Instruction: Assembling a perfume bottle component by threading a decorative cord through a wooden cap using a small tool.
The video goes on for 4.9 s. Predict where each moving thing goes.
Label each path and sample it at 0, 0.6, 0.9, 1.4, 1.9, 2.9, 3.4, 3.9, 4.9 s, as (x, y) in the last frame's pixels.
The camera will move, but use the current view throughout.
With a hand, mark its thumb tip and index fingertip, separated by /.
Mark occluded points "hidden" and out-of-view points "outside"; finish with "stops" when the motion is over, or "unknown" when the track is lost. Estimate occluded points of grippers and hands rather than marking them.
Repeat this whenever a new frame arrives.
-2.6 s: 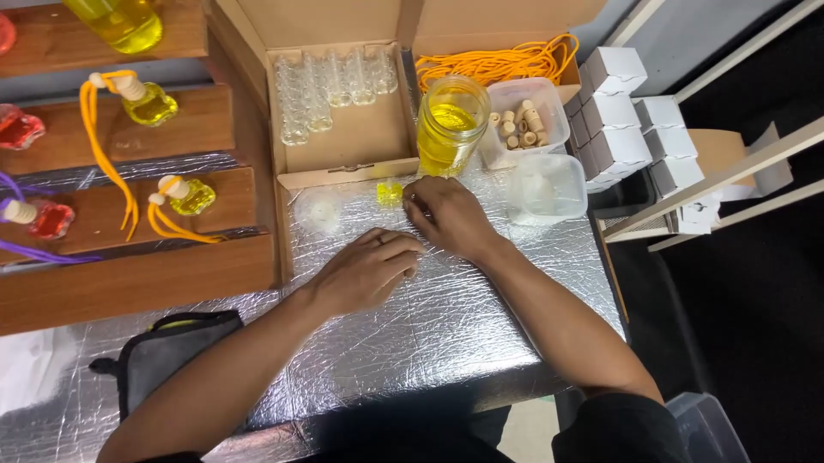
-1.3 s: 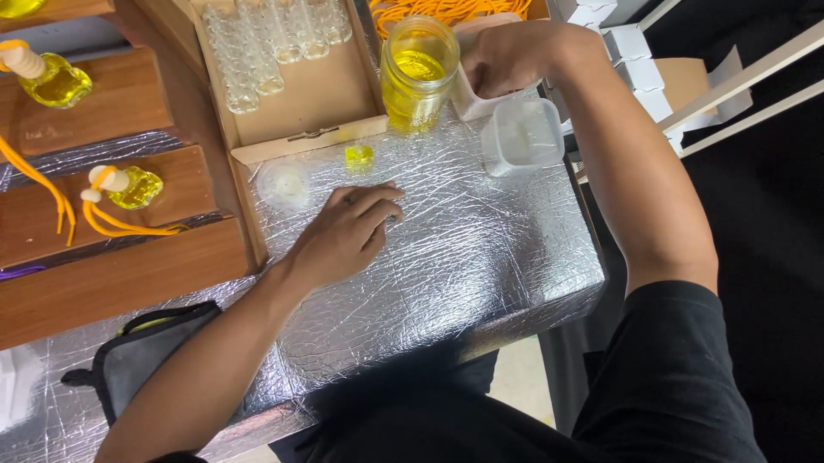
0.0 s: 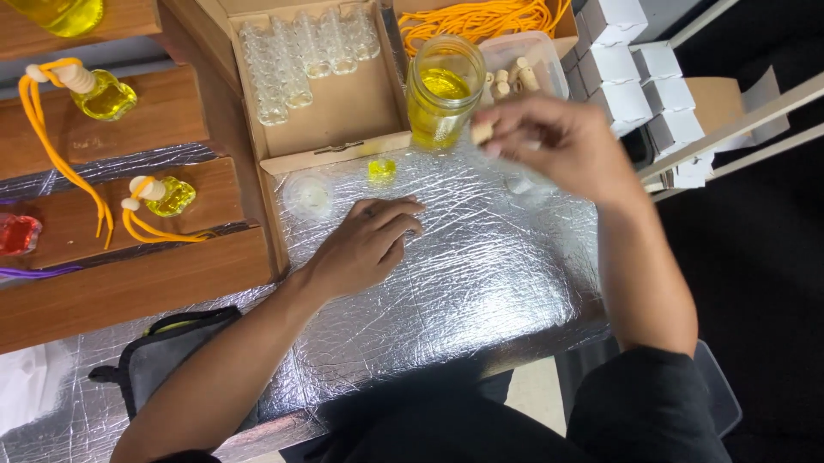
ribbed wooden cap: (482, 132) (418, 205) (412, 216) (403, 211) (406, 208) (407, 215) (413, 230) (412, 228) (396, 208)
left hand: (401, 238)/(417, 236) (401, 227)/(402, 211) (406, 232)/(400, 209) (393, 224)/(397, 208) (396, 223)/(395, 202) (400, 223)/(408, 209) (405, 240)/(418, 225) (407, 240)/(417, 225) (389, 218)/(403, 204)
right hand: (488, 149)/(475, 123) (423, 221)/(414, 186) (415, 226)/(402, 199) (413, 219)/(403, 197) (415, 215)/(404, 199) (425, 220)/(413, 218) (499, 10)/(498, 25) (416, 15)/(419, 17) (404, 281)/(393, 279)

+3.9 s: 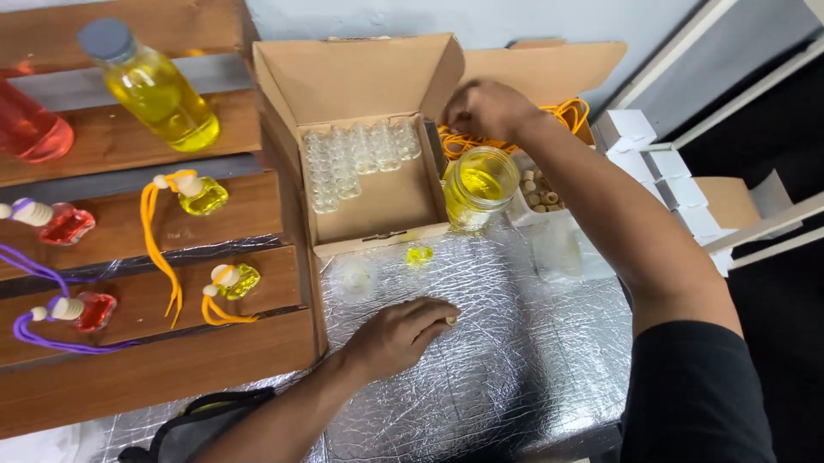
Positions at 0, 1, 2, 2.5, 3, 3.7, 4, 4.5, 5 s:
ribbed wooden cap: (451, 319) (436, 299) (437, 296) (439, 299) (436, 297) (436, 297) (437, 295) (435, 302) (431, 304)
orange cord: hidden (497, 258) (516, 275) (519, 286) (522, 293) (523, 287) (523, 287) (524, 292) (524, 294)
left hand: (446, 331)/(455, 316) (429, 308)/(443, 295) (428, 296)/(443, 286) (428, 298)/(444, 287) (428, 299)/(444, 290) (424, 297)/(438, 289) (428, 297)/(442, 285) (433, 310)/(439, 299) (432, 308)/(430, 299)
right hand: (452, 128)/(455, 130) (446, 375)/(436, 374) (462, 300)/(464, 299) (453, 297)/(455, 300) (447, 296)/(449, 299) (450, 295)/(446, 296) (452, 294)/(447, 294) (448, 301)/(445, 301) (444, 299)/(442, 298)

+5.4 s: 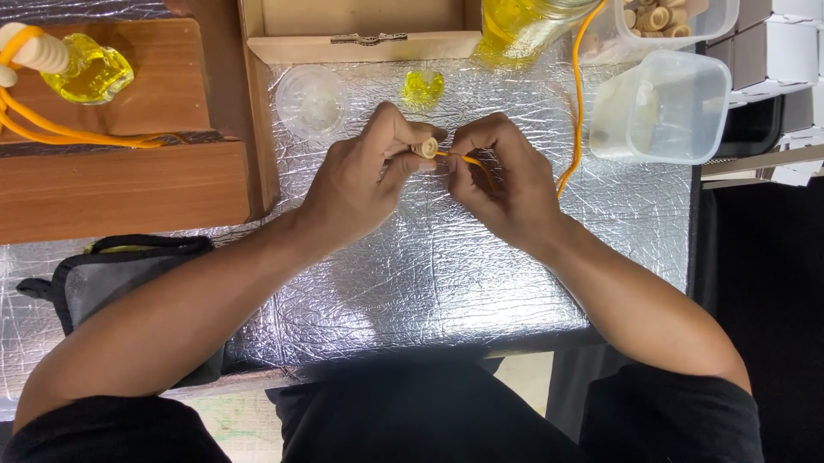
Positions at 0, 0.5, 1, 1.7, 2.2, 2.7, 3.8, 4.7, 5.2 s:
ribbed wooden cap: (426, 148) (426, 149) (429, 154) (430, 159) (430, 161) (432, 160) (431, 131) (437, 142) (438, 147)
orange cord: (573, 166) (580, 162) (581, 167) (584, 170) (575, 175) (582, 173) (592, 180) stops
left hand: (425, 158)/(419, 148) (420, 157)/(416, 152) (422, 162)/(419, 155) (426, 165)/(426, 155) (423, 167)/(425, 160) (423, 166)/(427, 161) (415, 135)/(442, 119) (429, 147)/(442, 125) (425, 156)/(441, 137)
right hand: (457, 157)/(458, 156) (448, 162)/(451, 163) (452, 157)/(453, 159) (444, 154)/(444, 151) (441, 160)/(445, 154) (442, 164)/(445, 156) (467, 140)/(468, 117) (467, 146)/(463, 144) (460, 151)/(457, 150)

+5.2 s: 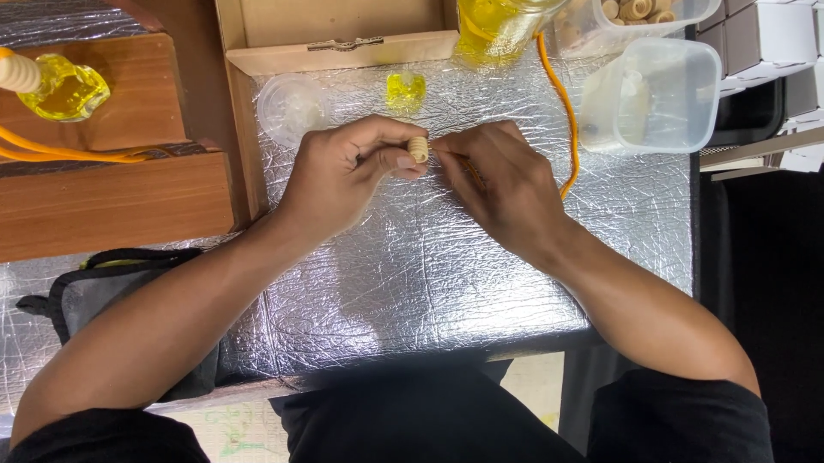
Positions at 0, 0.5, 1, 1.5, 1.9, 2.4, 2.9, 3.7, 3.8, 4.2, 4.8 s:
left hand: (406, 159)/(421, 139) (412, 162)/(425, 150) (411, 163)/(417, 149) (410, 164)/(421, 152) (415, 165)/(416, 151) (411, 167)/(425, 157) (421, 168)/(431, 148) (411, 167)/(432, 134) (412, 163)/(430, 135) (405, 162)/(423, 139) (409, 167)/(425, 157)

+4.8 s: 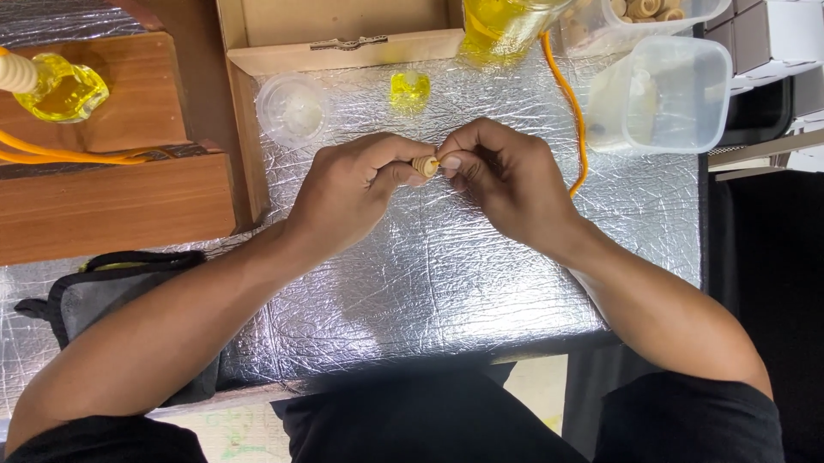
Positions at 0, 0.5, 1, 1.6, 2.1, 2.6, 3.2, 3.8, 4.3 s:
ribbed wooden cap: (426, 166) (430, 162) (421, 149) (427, 167) (421, 156) (425, 164) (427, 160) (414, 150) (423, 158)
left hand: (414, 169)/(430, 158) (417, 171)/(437, 157) (411, 161)/(421, 145) (411, 171)/(430, 160) (413, 163)/(428, 149) (407, 164)/(431, 154) (403, 161)/(429, 152) (410, 160)/(408, 149) (417, 164)/(411, 160)
right hand: (447, 158)/(440, 165) (453, 152)/(444, 158) (444, 156)/(440, 156) (475, 125)/(471, 128) (430, 161)/(432, 147) (431, 169)/(439, 156) (436, 166)/(439, 157) (443, 169)/(452, 149) (439, 171)/(456, 149)

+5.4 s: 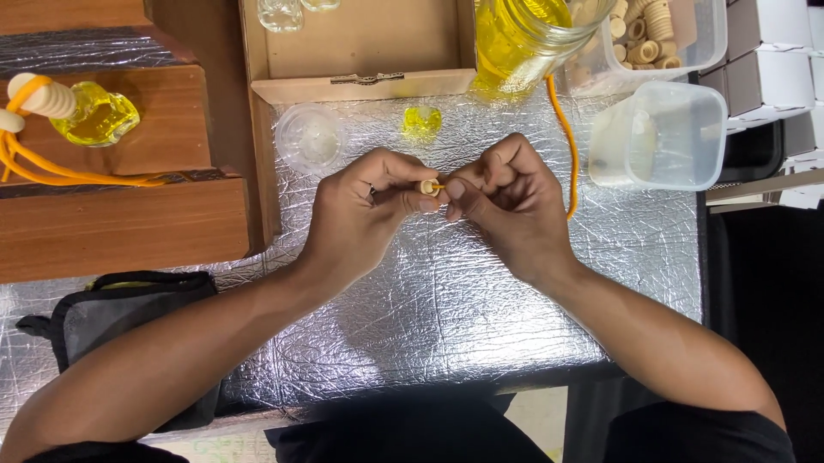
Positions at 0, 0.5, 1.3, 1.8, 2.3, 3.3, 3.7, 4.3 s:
ribbed wooden cap: (429, 188) (428, 197) (437, 199) (439, 208) (438, 209) (435, 199) (431, 183) (431, 186)
left hand: (435, 200)/(431, 178) (431, 199)/(421, 194) (434, 210)/(431, 199) (436, 213)/(436, 203) (435, 213)/(435, 206) (431, 207)/(445, 192) (424, 189)/(443, 168) (418, 188)/(437, 170)
right hand: (454, 186)/(486, 184) (442, 203)/(472, 204) (460, 191)/(452, 188) (444, 207)/(447, 202) (441, 209)/(447, 202) (447, 199)/(452, 197) (474, 170)/(472, 134) (453, 193)/(455, 190)

